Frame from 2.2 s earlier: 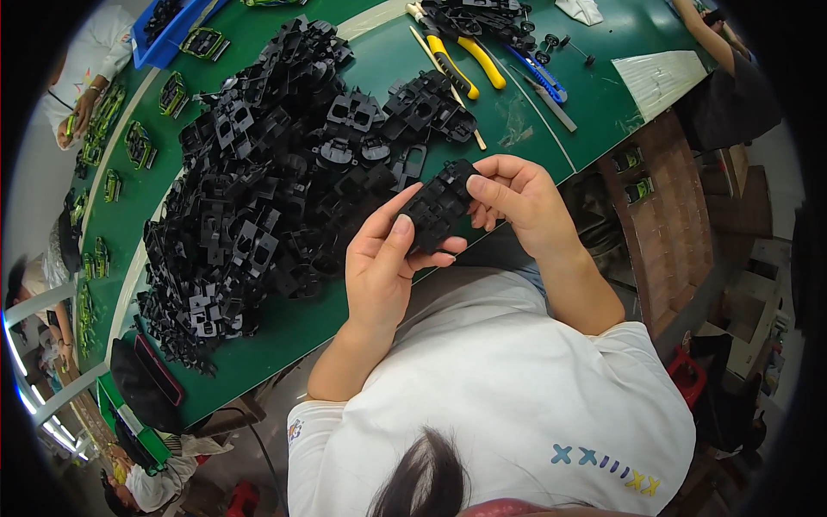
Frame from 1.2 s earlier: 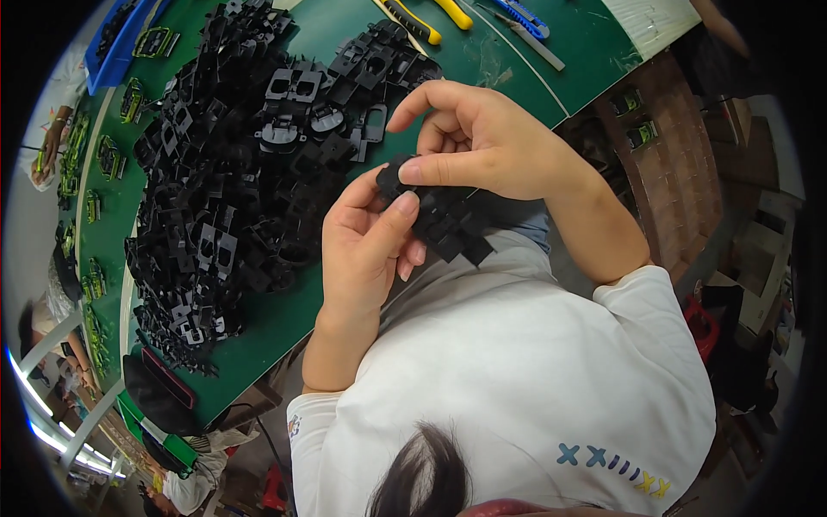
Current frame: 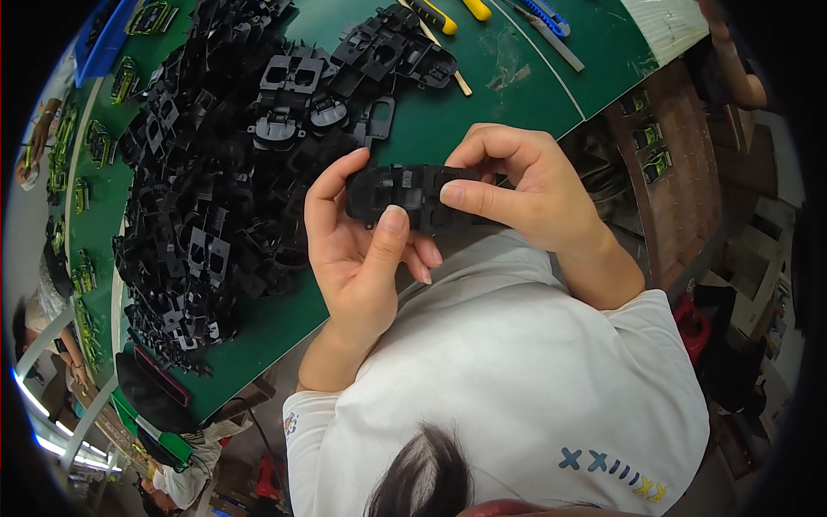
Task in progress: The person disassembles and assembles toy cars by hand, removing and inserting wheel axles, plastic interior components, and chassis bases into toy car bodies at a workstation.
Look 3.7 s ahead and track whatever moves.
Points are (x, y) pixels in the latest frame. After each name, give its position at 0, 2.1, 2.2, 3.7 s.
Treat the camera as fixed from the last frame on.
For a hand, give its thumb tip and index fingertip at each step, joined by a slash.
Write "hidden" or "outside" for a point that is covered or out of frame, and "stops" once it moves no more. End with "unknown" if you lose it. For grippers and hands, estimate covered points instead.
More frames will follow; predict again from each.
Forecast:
black plastic car interior: (416, 196) (460, 27) (464, 23) (449, 184)
green toy car body: hidden (90, 175) (78, 187) (457, 180)
left hand: (395, 204)/(355, 151) (93, 178)/(93, 173) (81, 197)/(81, 191) (403, 176)/(422, 150)
right hand: (449, 192)/(449, 185) (493, 71)/(498, 2) (494, 68)/outside (503, 200)/(485, 145)

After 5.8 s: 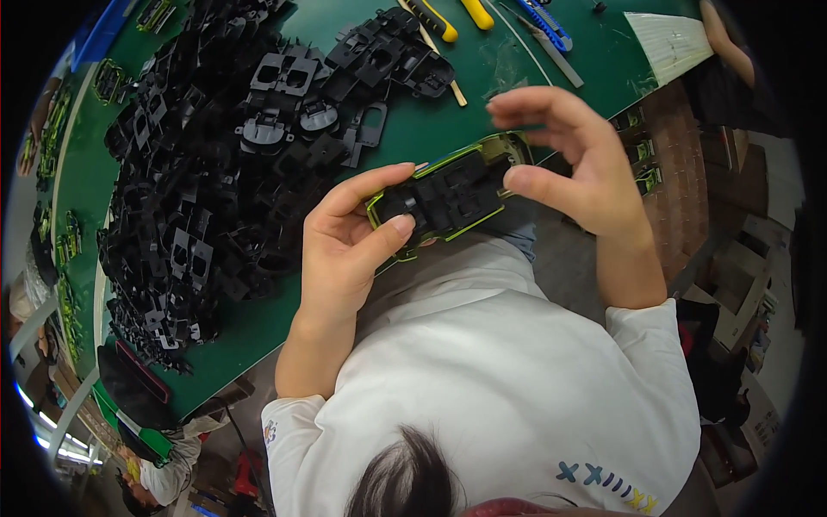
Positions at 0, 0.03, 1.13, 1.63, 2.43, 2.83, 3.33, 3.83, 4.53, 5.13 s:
left hand: (409, 224)/(407, 169) (408, 225)/(405, 168) (403, 218)/(402, 162) (406, 217)/(403, 161) (404, 218)/(395, 159) (403, 216)/(399, 159) (396, 212)/(395, 158) (393, 223)/(392, 164) (395, 225)/(394, 167) (385, 219)/(384, 160)
right hand: (503, 180)/(505, 106) (500, 181)/(499, 111) (500, 214)/(485, 162) (506, 209)/(510, 183) (499, 211)/(485, 166) (496, 217)/(477, 168) (494, 207)/(479, 147) (481, 197)/(481, 120) (478, 185)/(472, 146) (493, 175)/(476, 138)

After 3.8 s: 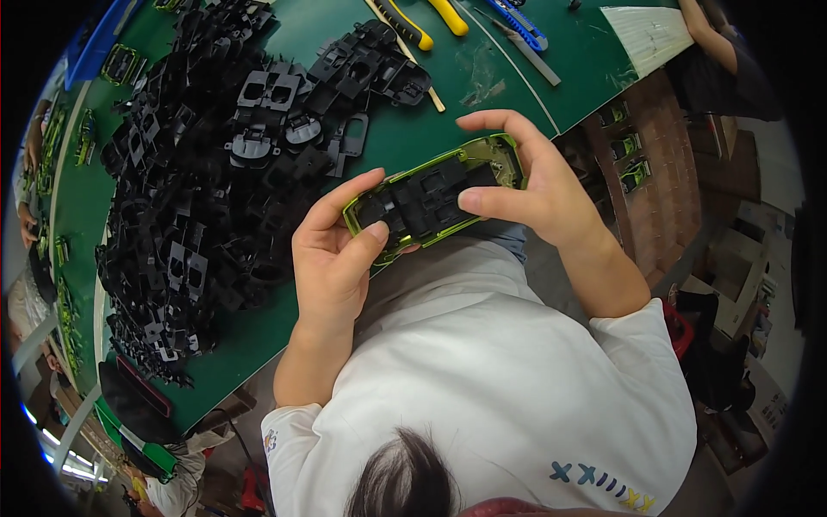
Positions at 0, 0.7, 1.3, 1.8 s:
black plastic car interior: (424, 204) (423, 205) (416, 197) (412, 185)
green toy car body: (434, 199) (434, 200) (427, 192) (424, 179)
left hand: (381, 228)/(379, 172) (384, 229)/(381, 174) (373, 224)/(370, 168) (369, 215)/(364, 163)
right hand: (465, 198)/(462, 125) (462, 187)/(454, 151) (475, 176)/(458, 142) (604, 64)/(603, 56)

